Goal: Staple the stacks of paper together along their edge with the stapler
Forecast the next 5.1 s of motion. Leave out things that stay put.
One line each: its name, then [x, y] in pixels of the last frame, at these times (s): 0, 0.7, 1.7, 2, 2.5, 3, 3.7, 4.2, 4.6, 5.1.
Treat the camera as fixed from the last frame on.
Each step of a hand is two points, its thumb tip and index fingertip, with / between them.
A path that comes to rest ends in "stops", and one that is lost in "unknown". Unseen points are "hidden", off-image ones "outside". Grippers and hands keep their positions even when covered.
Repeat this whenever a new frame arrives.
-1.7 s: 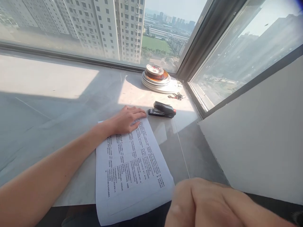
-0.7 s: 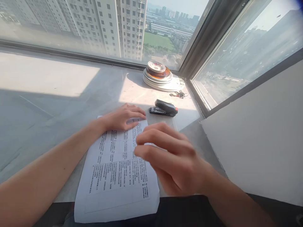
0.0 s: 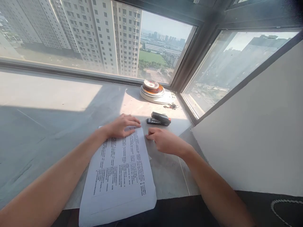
black stapler: [159, 119] [159, 119] [158, 115] [146, 125] [142, 130] [142, 129] [145, 119] [147, 116] [151, 113] [139, 134]
stack of printed paper: [119, 172] [119, 161] [131, 157] [135, 158] stops
left hand: [135, 131]/[142, 129] [132, 124]/[139, 124] [139, 129]/[141, 122] [136, 126]/[139, 114] [123, 107]/[132, 109] [123, 107]/[130, 109] [134, 112]/[138, 113] [134, 112]/[136, 113] [135, 114]/[135, 112] [133, 110]/[132, 109]
right hand: [157, 141]/[148, 145] [168, 204]/[173, 219] [156, 116]/[157, 111] [144, 127]/[145, 122] [150, 116]/[146, 123] [146, 122]/[142, 124] [147, 124]/[138, 122] [152, 119]/[143, 117] [156, 117]/[149, 112] [137, 139]/[139, 132]

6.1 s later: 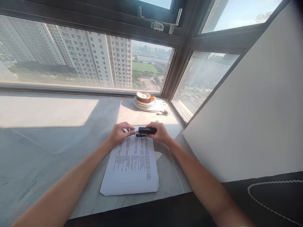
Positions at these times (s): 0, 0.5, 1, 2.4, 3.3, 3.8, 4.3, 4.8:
black stapler: [146, 131] [145, 132] [146, 132] [138, 144] [145, 143] [121, 150] [115, 148] [132, 146]
left hand: [137, 133]/[136, 130] [139, 136]/[138, 133] [139, 136]/[138, 133] [127, 123]/[130, 124] [138, 124]/[142, 122] [101, 125]/[107, 122] [101, 127]/[108, 124] [118, 125]/[125, 124]
right hand: [146, 134]/[146, 130] [146, 135]/[145, 131] [145, 135]/[145, 131] [138, 149]/[137, 140] [146, 147]/[146, 142] [121, 156]/[120, 149] [116, 154]/[114, 147] [132, 151]/[128, 144]

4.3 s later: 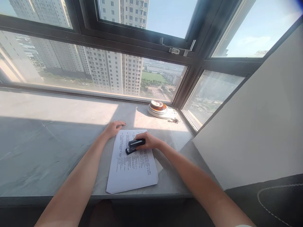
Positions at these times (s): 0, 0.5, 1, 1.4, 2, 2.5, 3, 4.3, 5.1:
black stapler: [135, 146] [149, 145] [166, 127] [162, 130] [159, 132] stops
stack of printed paper: [132, 161] [132, 161] [143, 159] [144, 160] [145, 160] [147, 163] [147, 166] [145, 162] [146, 167]
left hand: [122, 127]/[126, 126] [136, 127]/[142, 127] [137, 134]/[143, 131] [136, 136]/[142, 131] [133, 134]/[135, 129] [138, 131]/[132, 131] [143, 136]/[139, 138] [147, 137]/[146, 135] [151, 144]/[153, 143]
right hand: [136, 150]/[134, 145] [149, 149]/[145, 144] [164, 127]/[165, 124] [163, 131]/[162, 127] [162, 134]/[158, 130] stops

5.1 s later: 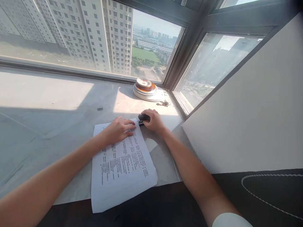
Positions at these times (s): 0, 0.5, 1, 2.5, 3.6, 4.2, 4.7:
black stapler: [144, 119] [143, 119] [142, 120] [141, 120] [139, 120] [147, 115] [150, 112]
right hand: [146, 121]/[141, 118] [141, 112]/[146, 120] [143, 113]/[147, 121] [141, 114]/[146, 121] [139, 116]/[140, 122] [149, 107]/[149, 112] [150, 113]/[151, 110]

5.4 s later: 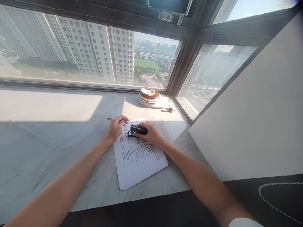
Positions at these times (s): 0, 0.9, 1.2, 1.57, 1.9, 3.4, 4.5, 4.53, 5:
black stapler: [138, 131] [138, 134] [138, 129] [136, 123] [139, 122] [143, 158] [142, 158] [142, 157] [148, 144]
stack of printed paper: [138, 153] [149, 186] stops
strip of staples: hidden hidden hidden hidden hidden [143, 133] [167, 124] stops
left hand: [124, 121]/[128, 122] [118, 110]/[128, 118] [118, 110]/[126, 117] [126, 115]/[133, 118] [132, 123]/[133, 119] [144, 139]/[141, 138] [111, 118]/[113, 117] [112, 118]/[114, 117] [123, 129]/[127, 129]
right hand: [136, 134]/[136, 128] [145, 139]/[136, 132] [140, 136]/[133, 128] [145, 126]/[133, 124] [146, 125]/[135, 121] [143, 139]/[143, 130] [141, 167]/[136, 153] [141, 163]/[137, 151] [149, 149]/[146, 139]

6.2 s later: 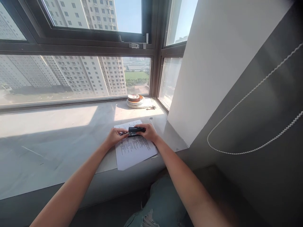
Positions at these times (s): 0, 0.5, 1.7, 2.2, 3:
black stapler: [136, 131] [139, 130] [155, 118] [147, 115] [145, 124]
left hand: [130, 134]/[130, 132] [126, 137]/[129, 132] [133, 124]/[134, 125] [133, 126]/[136, 124] [133, 129]/[137, 123]
right hand: [137, 133]/[134, 127] [139, 132]/[137, 125] [154, 118]/[156, 116] [148, 113]/[147, 111] [145, 123]/[140, 121]

